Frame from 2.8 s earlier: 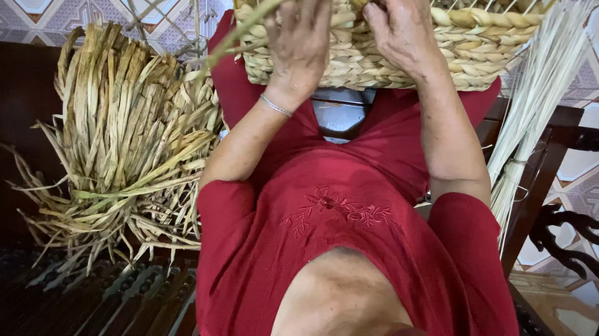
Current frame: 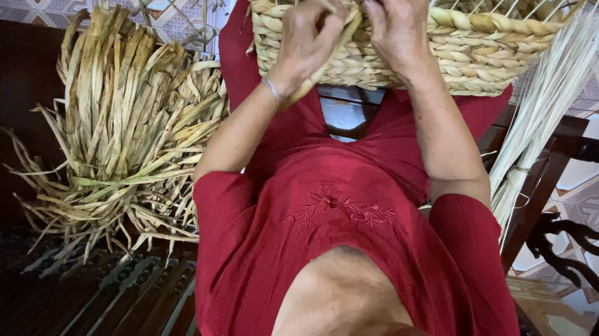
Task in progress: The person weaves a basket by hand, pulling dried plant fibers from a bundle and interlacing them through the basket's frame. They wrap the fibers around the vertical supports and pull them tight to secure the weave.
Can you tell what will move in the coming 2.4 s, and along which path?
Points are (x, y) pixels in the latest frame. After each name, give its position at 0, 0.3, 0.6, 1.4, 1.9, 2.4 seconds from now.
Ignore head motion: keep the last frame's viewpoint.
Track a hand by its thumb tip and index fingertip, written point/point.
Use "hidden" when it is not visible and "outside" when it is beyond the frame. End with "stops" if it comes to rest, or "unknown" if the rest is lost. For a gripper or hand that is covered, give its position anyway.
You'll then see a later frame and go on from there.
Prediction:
yellow-green dried fiber strand: (323, 65) (321, 73) (310, 83) (257, 13) (289, 52) hidden
left hand: (340, 12)/(340, 19) (320, 25)/(321, 4) (292, 29)/(291, 22) (275, 31)/(285, 17) (337, 3)/(336, 1) (325, 44)/(330, 19)

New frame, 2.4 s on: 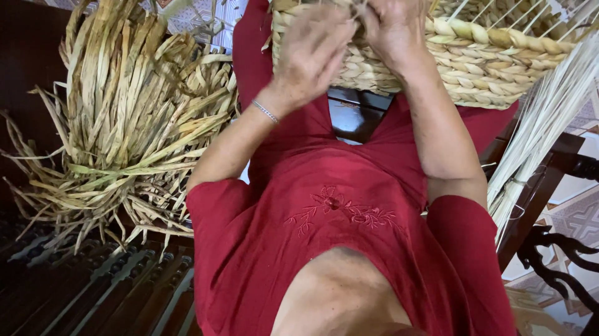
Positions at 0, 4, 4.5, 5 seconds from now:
woven rectangular basket: (421, 56) (399, 46) (397, 41) (415, 35)
yellow-green dried fiber strand: hidden (285, 52) (284, 50) (241, 39)
right hand: (361, 9)/(362, 9) (357, 2)/outside (353, 2)/outside (349, 8)/(347, 5)

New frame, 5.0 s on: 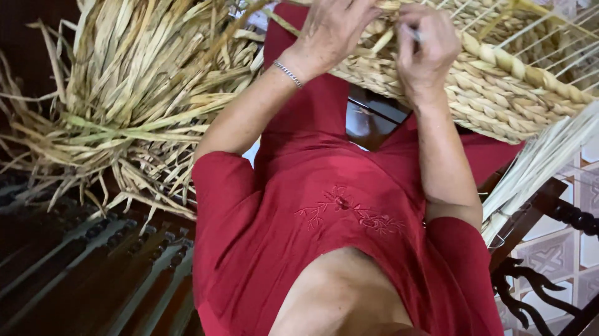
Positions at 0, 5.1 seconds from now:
woven rectangular basket: (463, 67) (476, 76)
tan-brown dried fiber strand: (239, 23) (226, 16)
left hand: (371, 18)/(376, 1) (319, 15)/(316, 2)
right hand: (405, 24)/(406, 21) outside

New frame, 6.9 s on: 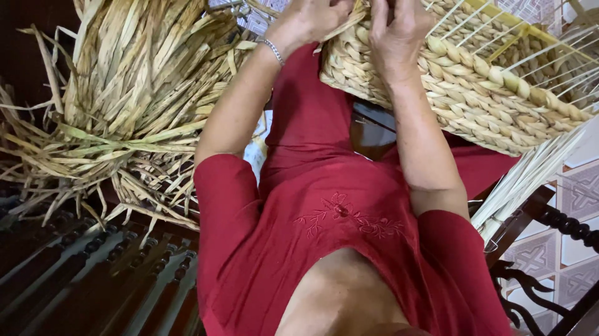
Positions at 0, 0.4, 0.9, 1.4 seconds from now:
tan-brown dried fiber strand: (257, 9) (256, 13) (393, 76) (378, 45)
left hand: outside/(339, 5) outside/(343, 19) outside outside/(287, 6)
right hand: outside (361, 10)/(359, 1) outside/(385, 12) outside

